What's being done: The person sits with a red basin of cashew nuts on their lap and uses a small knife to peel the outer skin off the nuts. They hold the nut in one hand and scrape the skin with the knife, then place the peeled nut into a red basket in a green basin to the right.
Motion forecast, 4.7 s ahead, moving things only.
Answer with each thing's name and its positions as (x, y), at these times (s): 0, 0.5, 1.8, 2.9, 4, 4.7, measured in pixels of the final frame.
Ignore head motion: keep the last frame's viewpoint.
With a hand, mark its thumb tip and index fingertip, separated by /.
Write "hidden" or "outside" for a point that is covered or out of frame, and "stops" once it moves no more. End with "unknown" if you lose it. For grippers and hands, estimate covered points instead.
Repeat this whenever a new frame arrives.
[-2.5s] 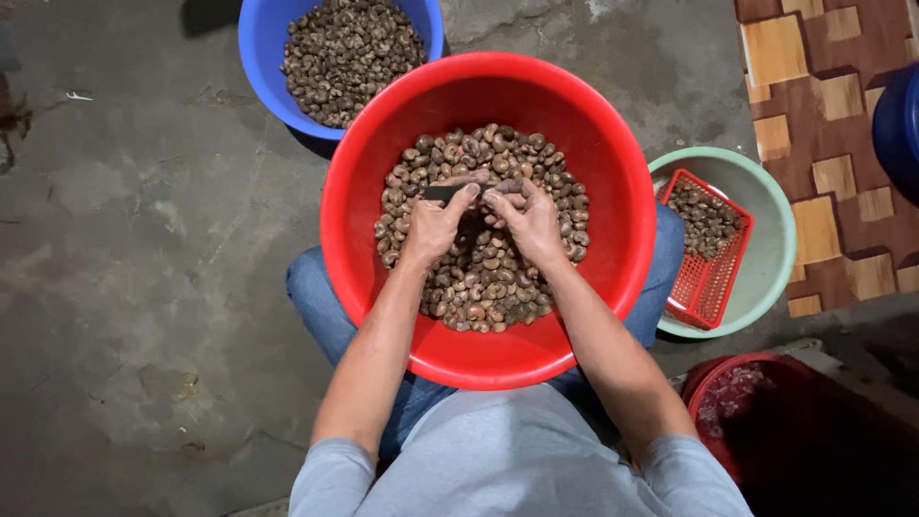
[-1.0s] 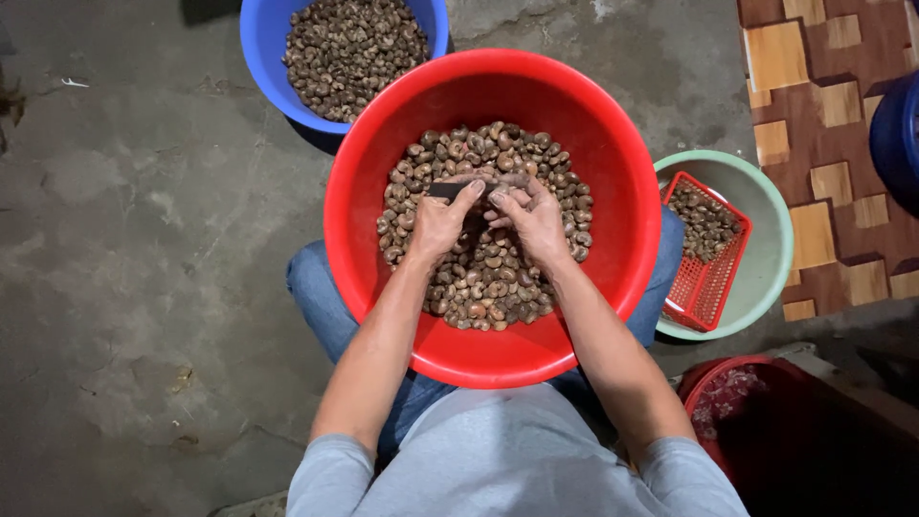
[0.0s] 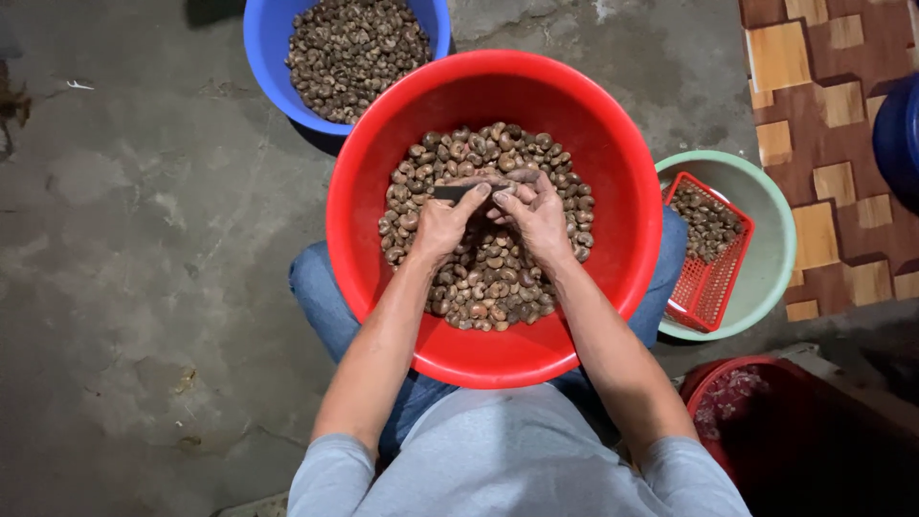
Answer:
small dark knife: (457, 192) (453, 190) (457, 187) (440, 180) (451, 184) (450, 186)
left hand: (485, 188)/(486, 179) (489, 184)/(491, 174) (485, 185)/(483, 181) (468, 155)/(475, 178) (476, 175)/(478, 168) (476, 177)/(477, 172)
right hand: (499, 193)/(511, 176) (500, 192)/(515, 174) (747, 223)/(762, 219) (479, 214)/(473, 200) (507, 189)/(505, 172) (507, 189)/(515, 158)

